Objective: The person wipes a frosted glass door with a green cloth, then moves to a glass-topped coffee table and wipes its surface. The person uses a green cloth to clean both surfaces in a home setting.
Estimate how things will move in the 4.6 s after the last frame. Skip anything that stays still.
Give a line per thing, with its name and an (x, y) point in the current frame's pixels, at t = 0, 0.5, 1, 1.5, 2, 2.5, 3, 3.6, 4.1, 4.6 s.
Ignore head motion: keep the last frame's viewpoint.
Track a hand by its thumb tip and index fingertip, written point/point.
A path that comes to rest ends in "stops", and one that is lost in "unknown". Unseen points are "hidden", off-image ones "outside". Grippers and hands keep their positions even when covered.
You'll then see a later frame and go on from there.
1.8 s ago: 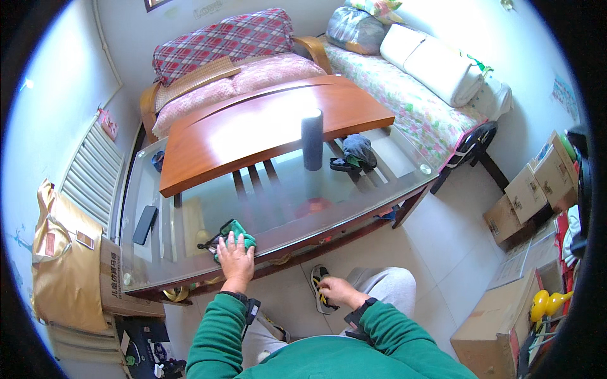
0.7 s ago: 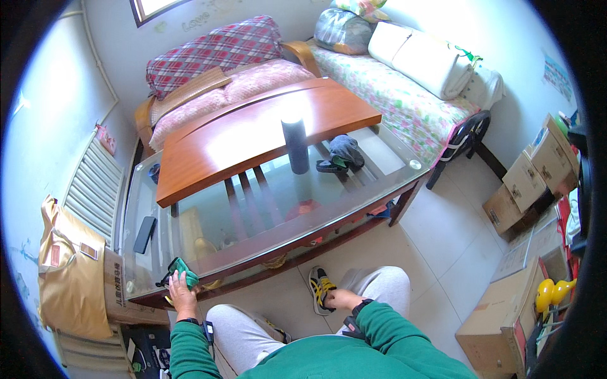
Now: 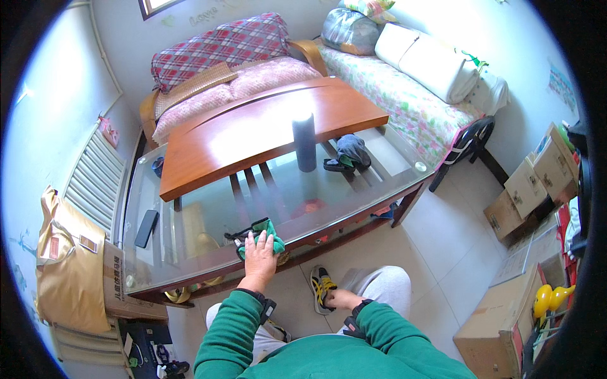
green cloth with black trim: (263, 236) (265, 243) (275, 232) (370, 190) (388, 183) (402, 162) (426, 162) (413, 195) (428, 184) (370, 216)
left hand: (277, 254)/(270, 235) (238, 235)/(231, 224) unknown
right hand: (327, 303)/(327, 301) (294, 263)/(293, 253) (262, 257)/(254, 244) (362, 201)/(359, 188) (366, 185)/(377, 174) (389, 169)/(394, 158) (421, 164)/(429, 160) (416, 188)/(417, 187) (430, 177)/(426, 180) (378, 207)/(383, 206)

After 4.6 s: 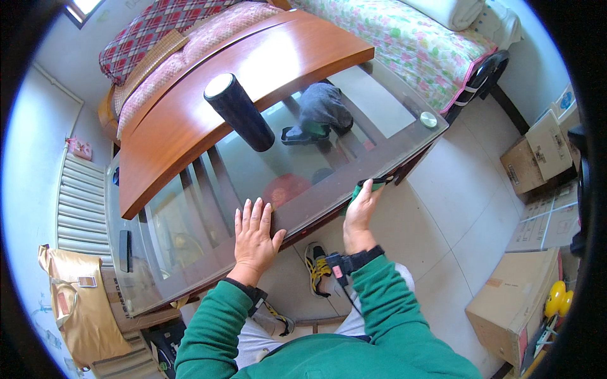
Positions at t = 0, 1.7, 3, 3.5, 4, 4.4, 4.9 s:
green cloth with black trim: (362, 190) (320, 218) (406, 157) (330, 212) (355, 207) (338, 212) (266, 258)
left hand: (283, 231)/(267, 203) (285, 228)/(269, 203) (285, 231)/(270, 203) (285, 229)/(269, 203) (287, 228)/(271, 202) (249, 232)/(246, 216) (194, 262)/(181, 252)
right hand: (372, 180)/(380, 174) (329, 203)/(343, 196) (415, 146)/(411, 143) (336, 199)/(349, 191) (362, 183)/(364, 188) (343, 203)/(353, 197) (278, 248)/(279, 237)

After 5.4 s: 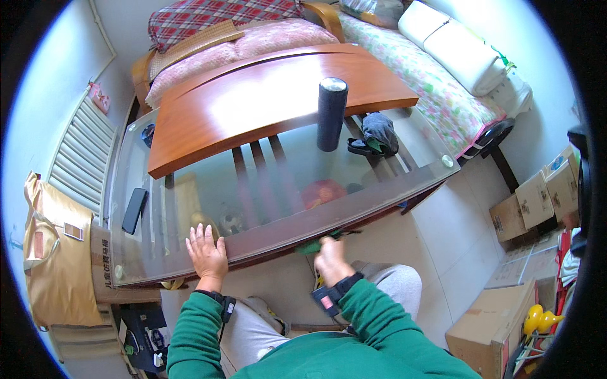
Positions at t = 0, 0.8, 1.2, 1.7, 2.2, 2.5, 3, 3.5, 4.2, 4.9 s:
green cloth with black trim: (319, 244) (334, 235) (307, 241) (334, 234) (349, 232) (352, 231) (351, 234) (347, 226) (231, 267) (294, 242)
right hand: (320, 236)/(327, 225) (338, 229)/(342, 222) (320, 233)/(321, 223) (339, 228)/(342, 222) (355, 223)/(354, 218) (359, 224)/(362, 216) (360, 225)/(357, 219) (349, 223)/(358, 213) (238, 260)/(241, 253) (301, 233)/(301, 231)

